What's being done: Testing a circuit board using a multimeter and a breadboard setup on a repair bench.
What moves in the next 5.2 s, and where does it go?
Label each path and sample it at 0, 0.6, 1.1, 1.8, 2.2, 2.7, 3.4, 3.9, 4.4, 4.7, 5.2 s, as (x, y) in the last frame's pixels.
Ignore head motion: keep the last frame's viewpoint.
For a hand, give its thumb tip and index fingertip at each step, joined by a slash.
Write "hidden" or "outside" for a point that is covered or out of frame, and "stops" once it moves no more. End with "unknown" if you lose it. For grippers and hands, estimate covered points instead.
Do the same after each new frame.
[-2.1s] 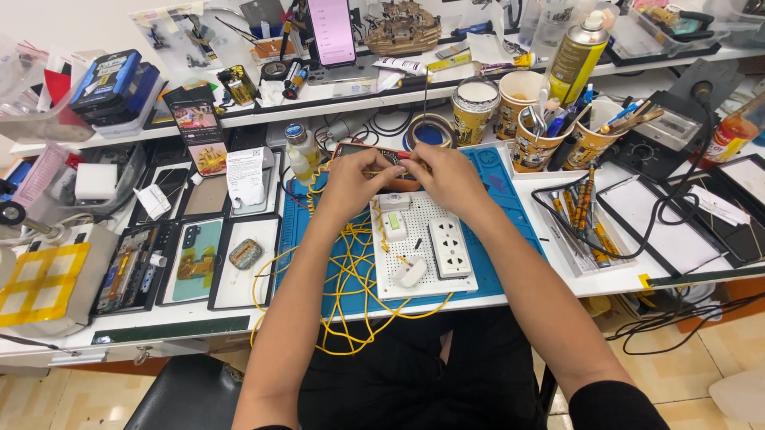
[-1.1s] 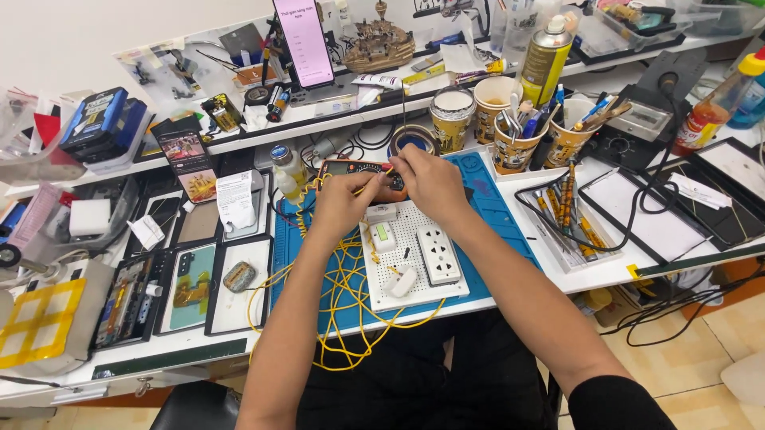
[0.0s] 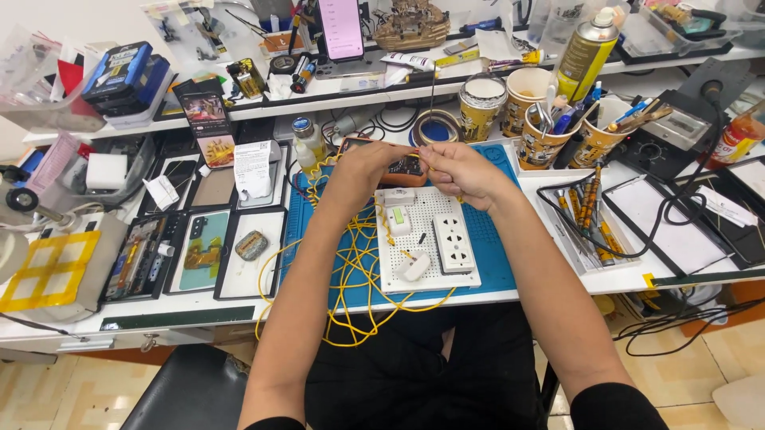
left hand: (390, 155)/(414, 148) (402, 162)/(409, 150) (394, 160)/(405, 158) (399, 165)/(412, 165) (408, 174)/(399, 176) (408, 155)/(401, 152) (403, 166)/(401, 161) (402, 156)/(404, 149) (399, 150)/(398, 144) (399, 161)/(397, 181) (404, 169)/(398, 169)
right hand: (422, 150)/(423, 169) (414, 158)/(410, 160) (418, 156)/(412, 160) (422, 161)/(422, 184) (413, 160)/(416, 177) (419, 141)/(417, 168) (410, 156)/(413, 179) (409, 147)/(416, 168) (412, 152)/(406, 155) (408, 175)/(404, 174) (415, 171)/(412, 180)

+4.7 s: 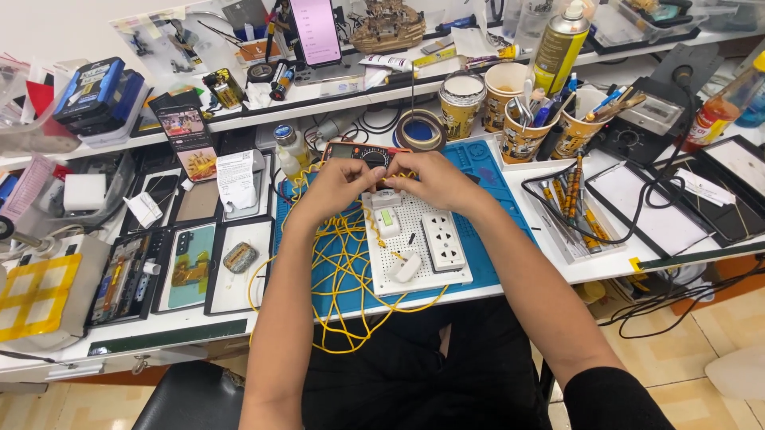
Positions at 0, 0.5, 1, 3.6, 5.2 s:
left hand: (380, 166)/(380, 186) (386, 174)/(380, 174) (387, 169)/(389, 163) (378, 174)/(376, 170) (366, 180)/(367, 174)

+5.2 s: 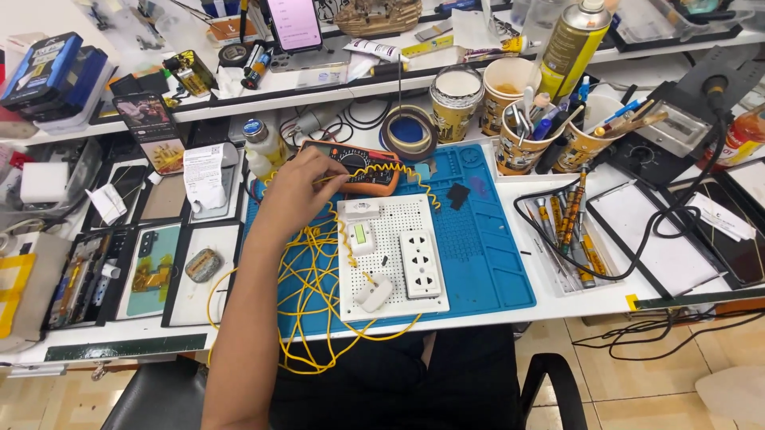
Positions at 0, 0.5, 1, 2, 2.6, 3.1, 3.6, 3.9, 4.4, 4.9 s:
plastic drink cup with red lid: hidden hidden (640, 390) outside outside outside outside outside outside outside

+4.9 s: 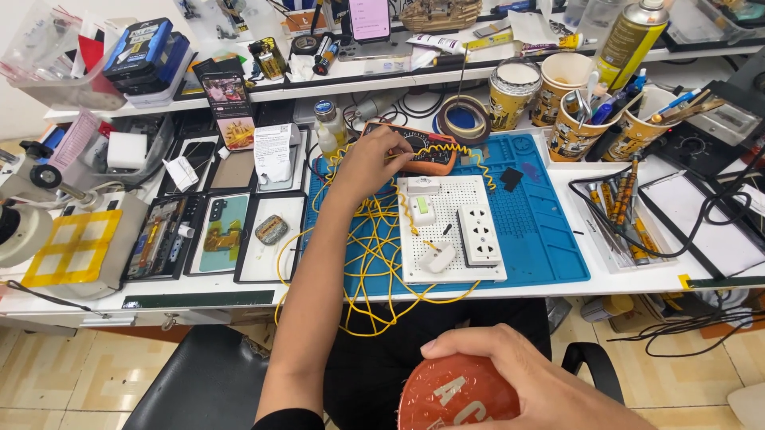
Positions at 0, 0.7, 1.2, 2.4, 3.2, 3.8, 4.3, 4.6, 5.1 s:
long yellow wire: (372, 235) (373, 235) (373, 235) (376, 233) (375, 212) (379, 205) (389, 220) (390, 228) (380, 240)
plastic drink cup with red lid: (458, 399) (458, 401) (459, 402) (505, 392) outside hidden hidden hidden hidden
left hand: (408, 156)/(408, 155) (409, 155)/(409, 154) (409, 156)/(408, 154) (416, 158)/(416, 158) (401, 162)/(402, 157) (402, 162)/(405, 155) (420, 159)/(423, 155) (423, 156)/(426, 152) (421, 153)/(425, 144)
right hand: outside/(430, 345) outside/(430, 349) outside/(431, 352) (503, 429)/(469, 354) outside unknown

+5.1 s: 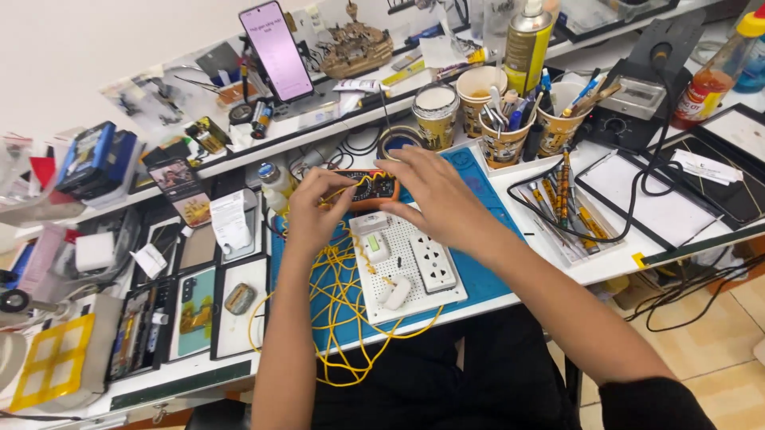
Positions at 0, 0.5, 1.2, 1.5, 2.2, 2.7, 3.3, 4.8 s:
right hand: (386, 207)/(381, 167) (372, 178)/(369, 176) (368, 176)/(365, 176) (367, 174)/(372, 179) (371, 179)/(370, 188) (377, 178)/(379, 185) (372, 185)/(365, 178) (384, 171)/(387, 179)

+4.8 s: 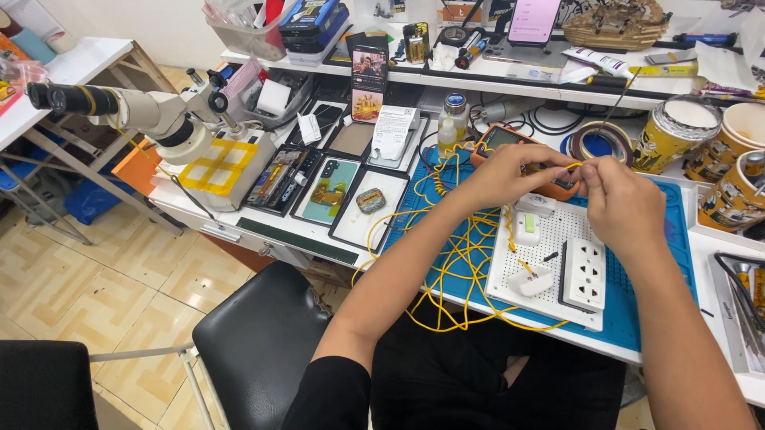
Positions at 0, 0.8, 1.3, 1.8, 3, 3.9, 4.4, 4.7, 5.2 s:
long yellow wire: (460, 239) (464, 240) (461, 238) (466, 242) (482, 239) stops
left hand: (564, 173)/(577, 165) (555, 166)/(578, 166) (556, 166)/(571, 166) (557, 158)/(572, 157) (552, 188)/(557, 180) (565, 169)/(553, 166) (569, 168)/(559, 165) (565, 173)/(572, 167) (570, 174)/(582, 161)
right hand: (589, 168)/(581, 178) (584, 168)/(581, 193) (590, 168)/(581, 191) (578, 169)/(571, 174) (583, 175)/(569, 183) (589, 168)/(574, 186) (579, 172)/(571, 181) (580, 170)/(580, 170) (580, 165)/(574, 187)

